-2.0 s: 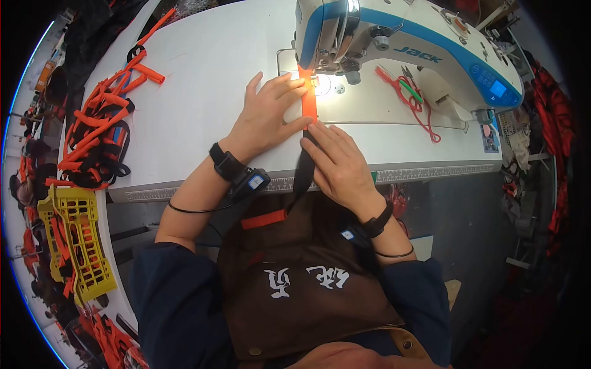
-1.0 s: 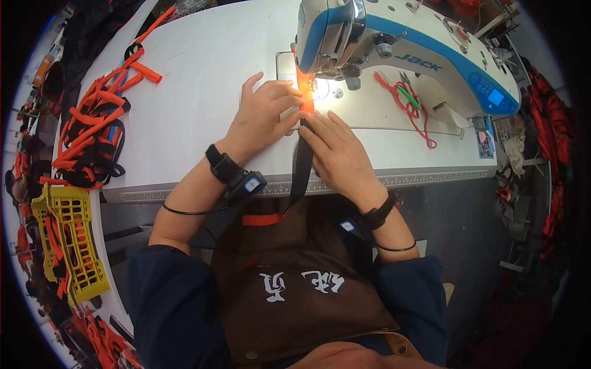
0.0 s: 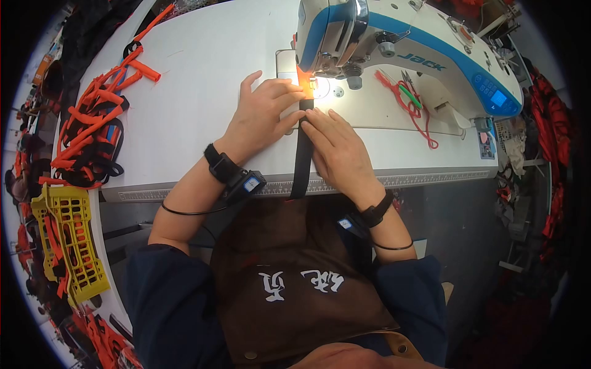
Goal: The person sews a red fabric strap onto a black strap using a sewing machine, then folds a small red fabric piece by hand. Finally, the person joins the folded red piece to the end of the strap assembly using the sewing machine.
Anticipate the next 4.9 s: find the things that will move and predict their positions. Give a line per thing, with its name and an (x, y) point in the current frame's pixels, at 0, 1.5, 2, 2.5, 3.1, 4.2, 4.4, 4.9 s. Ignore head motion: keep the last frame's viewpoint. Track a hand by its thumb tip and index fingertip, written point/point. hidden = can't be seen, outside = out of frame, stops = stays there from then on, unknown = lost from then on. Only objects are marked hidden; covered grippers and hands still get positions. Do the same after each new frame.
black strap with red ends: (304, 146) (305, 136) (305, 137) (304, 141) (287, 164) (42, 248) hidden hidden
black strap with red ends: hidden hidden hidden hidden hidden hidden (73, 157) (149, 106)
left hand: (299, 115)/(303, 95) (301, 111)/(302, 81) (302, 109)/(301, 80) (301, 109)/(297, 82) (290, 125)/(282, 108) (40, 248)/(35, 242) (71, 166)/(70, 158) (157, 117)/(151, 109)
right hand: (316, 147)/(307, 123) (316, 148)/(310, 123) (316, 147)/(310, 123) (315, 146)/(305, 129) (301, 196)/(285, 167) (254, 164)/(238, 145) (292, 133)/(281, 129) (288, 144)/(276, 138)

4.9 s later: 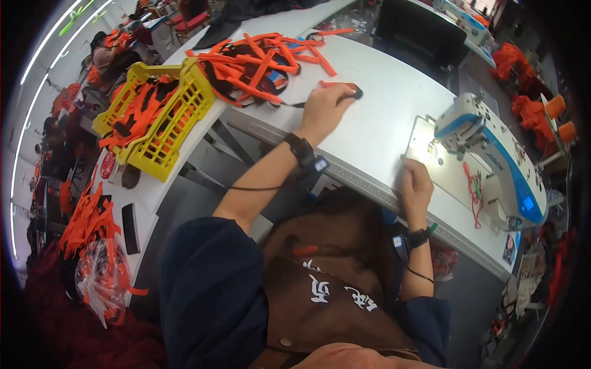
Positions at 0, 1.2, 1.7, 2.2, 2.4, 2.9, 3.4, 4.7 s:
black strap with red ends: (352, 90) (386, 245) (377, 244) (363, 256) (368, 260) (374, 245) (378, 249) (377, 240)
left hand: (352, 101)/(350, 93) (364, 240)/(372, 234) (385, 233)/(390, 226) (372, 198)/(377, 196) (366, 194)/(371, 192) (373, 238)/(378, 230) (370, 246)/(375, 239) (368, 234)/(372, 232)
right hand: (409, 172)/(405, 164) (399, 229)/(398, 221) (377, 253)/(367, 246) (362, 261)/(354, 259) (368, 264)/(359, 263) (377, 258)/(384, 239) (373, 244)/(376, 242) (379, 247)/(385, 245)

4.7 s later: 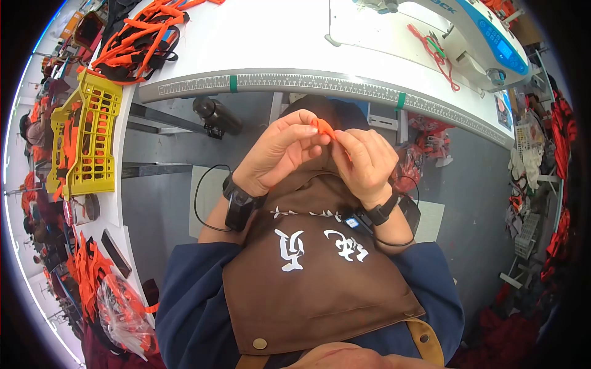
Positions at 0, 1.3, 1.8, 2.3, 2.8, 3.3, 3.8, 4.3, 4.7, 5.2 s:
black strap with red ends: (325, 129) (343, 121) (340, 124) (331, 129) (325, 130) (327, 126) (322, 122) (324, 123) (329, 121) (332, 121)
left hand: (310, 126)/(314, 122) (329, 114)/(335, 110) (322, 122)/(329, 121) (320, 127)/(318, 121) (318, 137)/(319, 128) (312, 126)/(319, 123) (314, 122)/(321, 124) (318, 129)/(320, 125) (319, 130)/(315, 127) (319, 134)/(317, 129)
right hand: (336, 138)/(338, 130) (350, 128)/(353, 122) (352, 125)/(356, 122) (332, 140)/(331, 124) (333, 132)/(332, 124) (337, 128)/(332, 117) (330, 125)/(327, 124) (327, 131)/(326, 129) (325, 134)/(325, 130) (330, 132)/(328, 131)

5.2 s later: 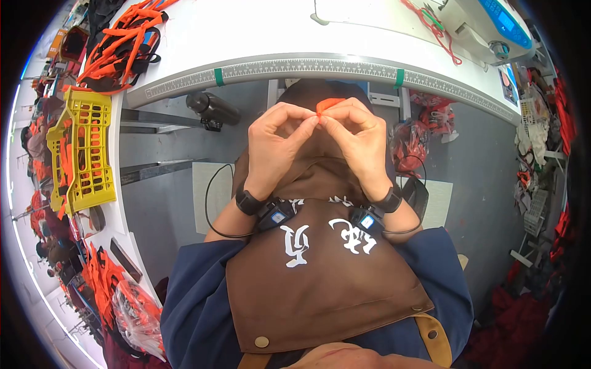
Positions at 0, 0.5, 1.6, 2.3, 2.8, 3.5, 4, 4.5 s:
black strap with red ends: (325, 106) (323, 105) (321, 108) (321, 99) (314, 105) (309, 118) (306, 125) (299, 136)
left hand: (312, 121)/(310, 116) (316, 118)/(315, 114) (318, 119)/(315, 117) (311, 113)/(316, 110) (307, 119)/(301, 113) (303, 125)/(294, 121) (278, 116)/(286, 109) (287, 130)/(293, 125)
right hand: (324, 118)/(321, 117) (322, 116)/(319, 113) (321, 119)/(325, 116) (325, 110)/(331, 109) (320, 112)/(315, 108) (306, 123)/(303, 114) (313, 121)/(307, 118) (305, 130)/(301, 127)

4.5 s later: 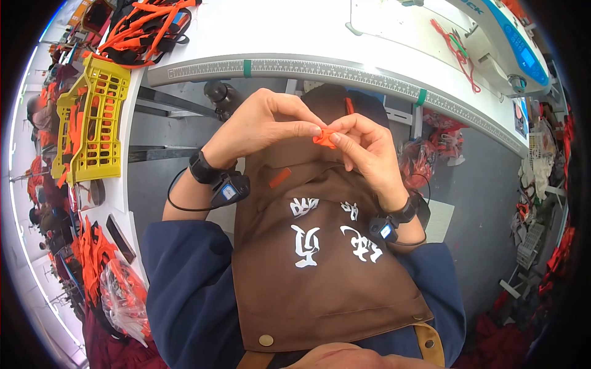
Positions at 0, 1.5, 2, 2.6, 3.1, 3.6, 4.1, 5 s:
black strap with red ends: (325, 138) (325, 139) (330, 132) (335, 138) (337, 139) (348, 129) (348, 131) (338, 134)
left hand: (315, 131)/(321, 127) (318, 135)/(314, 127) (320, 142)/(319, 128) (327, 146)/(317, 134) (328, 150)/(318, 139) (340, 139)/(338, 126) (332, 138)/(333, 126) (319, 136)/(316, 126)
right hand: (331, 134)/(327, 130) (329, 140)/(327, 131) (331, 138)/(330, 126) (332, 143)/(331, 133) (338, 145)/(339, 141) (348, 137)/(353, 122) (352, 139)/(353, 128) (335, 138)/(340, 133)

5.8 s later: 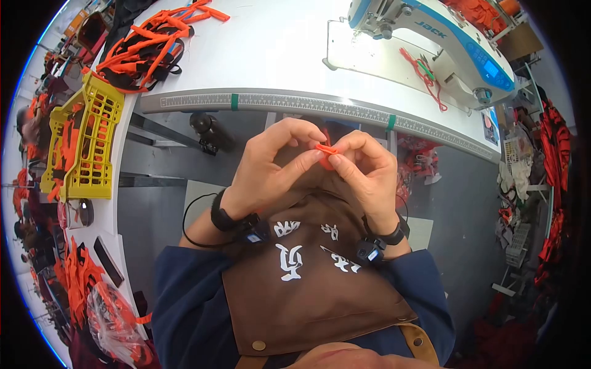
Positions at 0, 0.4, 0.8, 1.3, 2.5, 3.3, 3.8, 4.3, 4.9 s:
black strap with red ends: (326, 155) (331, 155) (333, 166) (340, 191) (320, 166) (337, 159) (339, 172) (341, 175) (311, 91)
left hand: (321, 154)/(319, 137) (324, 154)/(322, 147) (331, 146)/(332, 139) (340, 161)/(343, 156) (310, 156)/(309, 148) (334, 150)/(335, 144) (343, 145)/(343, 143) (344, 144)/(353, 142) (341, 67)/(340, 65)
right hand: (329, 156)/(332, 151) (334, 155)/(338, 151) (344, 150)/(346, 144) (357, 164)/(356, 155) (322, 161)/(324, 157) (342, 148)/(344, 146) (347, 151)/(349, 147) (354, 157)/(359, 150) (362, 84)/(361, 76)

